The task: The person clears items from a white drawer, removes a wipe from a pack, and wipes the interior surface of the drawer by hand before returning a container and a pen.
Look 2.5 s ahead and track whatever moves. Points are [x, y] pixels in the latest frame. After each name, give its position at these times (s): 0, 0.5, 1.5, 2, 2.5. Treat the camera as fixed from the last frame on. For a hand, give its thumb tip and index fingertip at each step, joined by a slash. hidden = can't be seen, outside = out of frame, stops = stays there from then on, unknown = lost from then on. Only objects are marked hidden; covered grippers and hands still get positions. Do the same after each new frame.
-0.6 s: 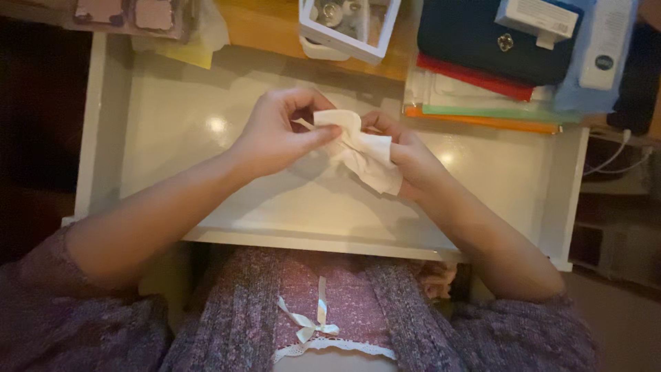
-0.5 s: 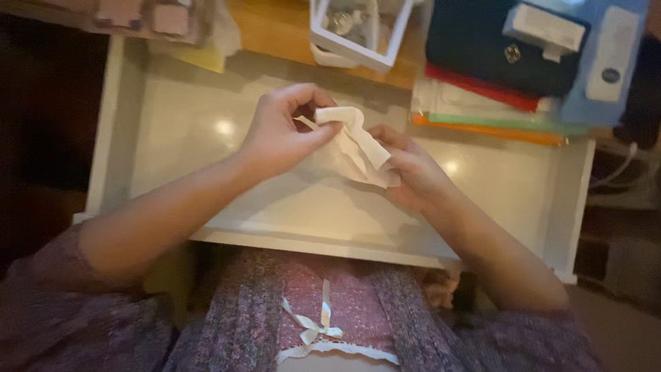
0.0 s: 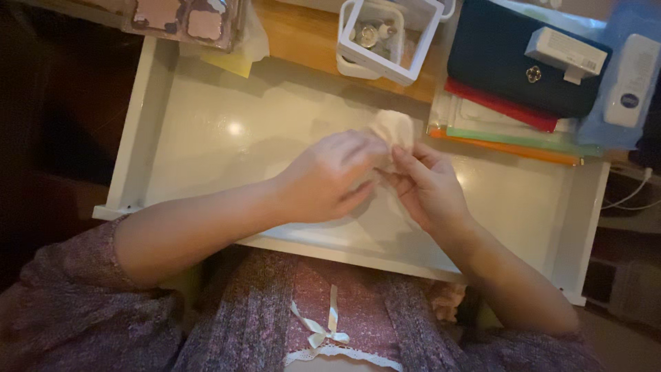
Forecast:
left hand: [369, 184]/[381, 153] [374, 213]/[391, 196] [365, 213]/[380, 202] [368, 230]/[383, 209] [368, 261]/[399, 225]
right hand: [401, 149]/[384, 142] [288, 153]/[291, 90] [198, 183]/[149, 149] [233, 243]/[187, 220] [415, 257]/[396, 223]

